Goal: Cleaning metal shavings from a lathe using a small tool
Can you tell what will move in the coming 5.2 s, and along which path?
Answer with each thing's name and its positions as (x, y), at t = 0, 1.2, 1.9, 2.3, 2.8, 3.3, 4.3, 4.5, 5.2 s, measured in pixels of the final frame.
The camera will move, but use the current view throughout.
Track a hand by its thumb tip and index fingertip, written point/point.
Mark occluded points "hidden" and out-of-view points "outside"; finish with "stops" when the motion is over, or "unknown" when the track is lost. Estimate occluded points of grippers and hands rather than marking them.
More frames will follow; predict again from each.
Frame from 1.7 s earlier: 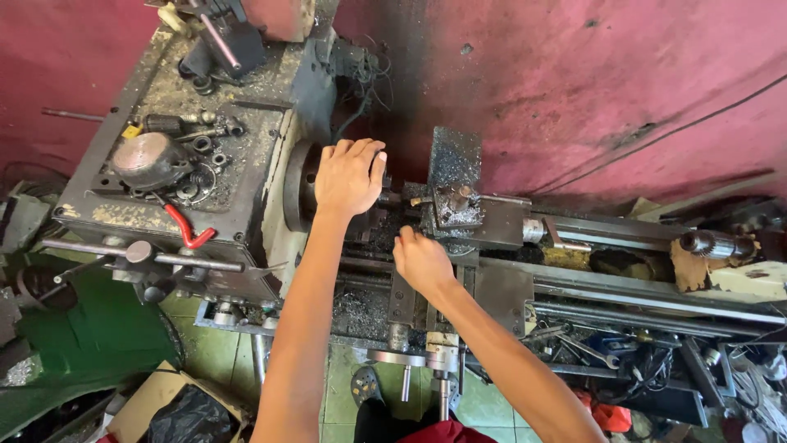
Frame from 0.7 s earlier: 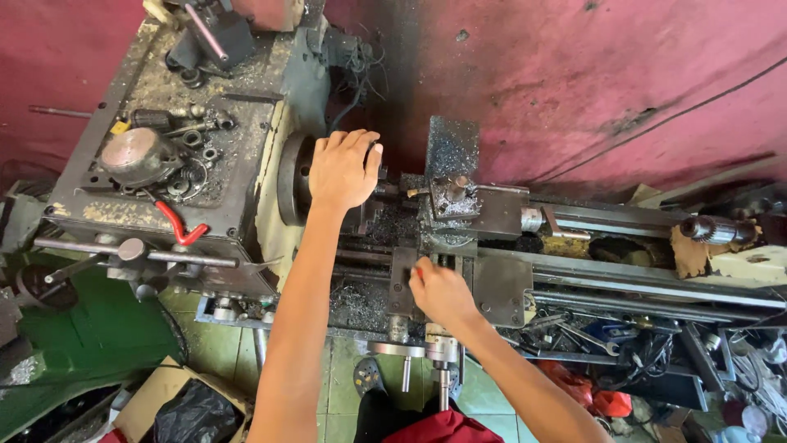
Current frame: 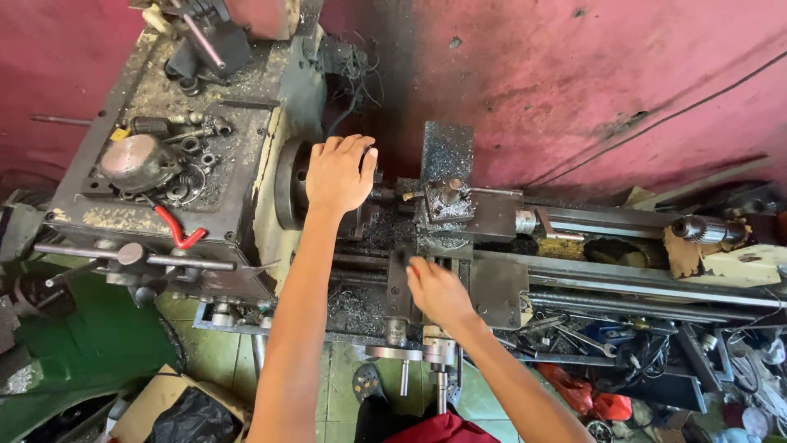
small red-handled brush: (406, 258) (400, 267) (443, 272) (438, 281) (437, 304) (444, 300) (413, 306) (469, 279) (489, 285)
right hand: (409, 273)/(412, 267) (397, 289)/(403, 286) (441, 279)/(437, 266) (438, 288)/(430, 285) (435, 317)/(431, 313) (441, 307)/(435, 295) (411, 309)/(408, 305) (458, 289)/(457, 276) (483, 295)/(479, 283)

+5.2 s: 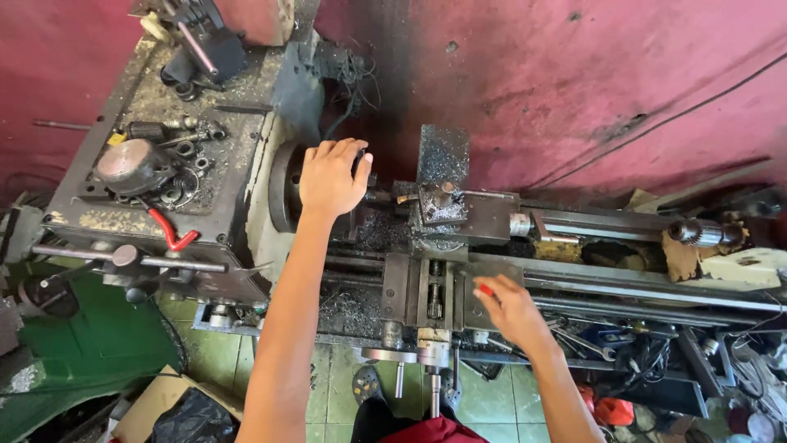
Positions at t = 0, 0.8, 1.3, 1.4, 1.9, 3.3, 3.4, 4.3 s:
small red-handled brush: (483, 288) (478, 328) (490, 338) (497, 324) (408, 281) (425, 281) (404, 277) (403, 284)
right hand: (477, 298)/(473, 285) (475, 336)/(470, 324) (486, 346)/(479, 337) (489, 327)/(485, 317) (409, 295)/(406, 279) (422, 288)/(421, 274) (402, 289)/(401, 271) (440, 309)/(409, 302)

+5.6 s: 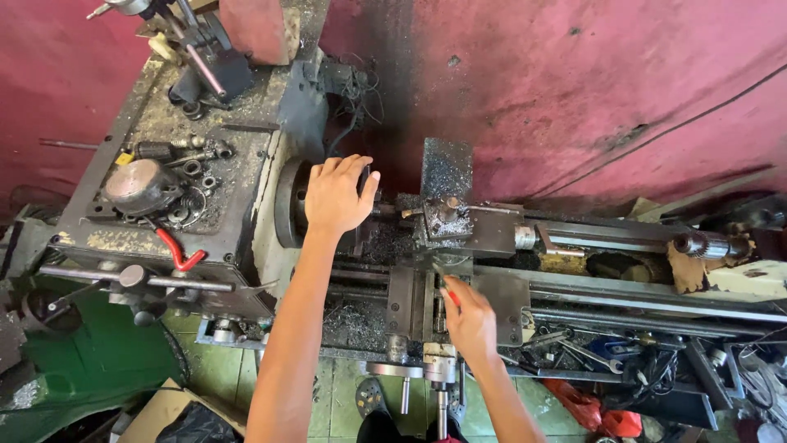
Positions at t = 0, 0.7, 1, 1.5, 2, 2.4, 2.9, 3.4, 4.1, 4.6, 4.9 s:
small red-handled brush: (445, 284) (422, 292) (411, 283) (452, 299) (396, 301) (465, 302) (464, 271) (464, 271) (373, 282) (389, 273) (476, 270)
right hand: (444, 293)/(446, 279) (425, 304)/(420, 290) (416, 301)/(412, 283) (447, 302)/(443, 287) (392, 307)/(384, 310) (459, 307)/(468, 293) (462, 300)/(462, 280) (459, 299)/(462, 281) (415, 321)/(375, 311) (394, 304)/(389, 288) (474, 286)/(477, 274)

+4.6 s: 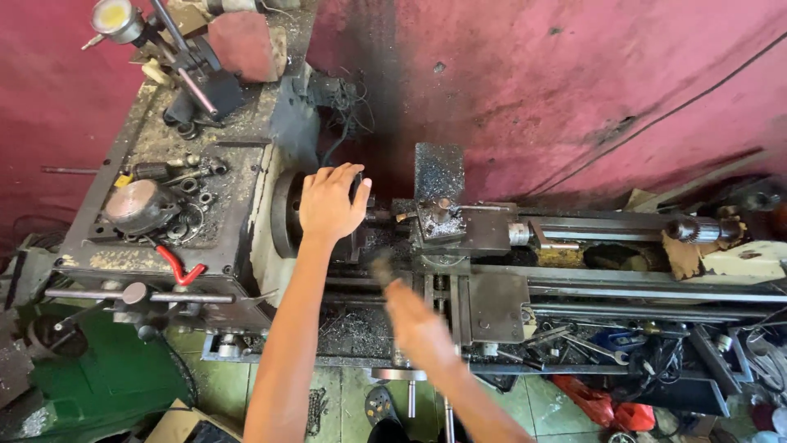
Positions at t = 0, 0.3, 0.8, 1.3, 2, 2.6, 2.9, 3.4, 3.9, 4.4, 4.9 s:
small red-handled brush: (386, 277) (471, 269) (464, 230) (491, 234) (452, 217) (457, 173) (444, 173) (425, 173) (410, 215) (417, 193) (412, 215)
right hand: (393, 307)/(387, 292) (469, 284)/(472, 272) (469, 241)/(470, 228) (494, 243)/(494, 235) (460, 227)/(458, 218) (458, 170)/(457, 167) (419, 185)/(430, 192) (411, 175)/(433, 184) (395, 200)/(419, 208) (405, 187)/(426, 200) (402, 200)/(427, 209)

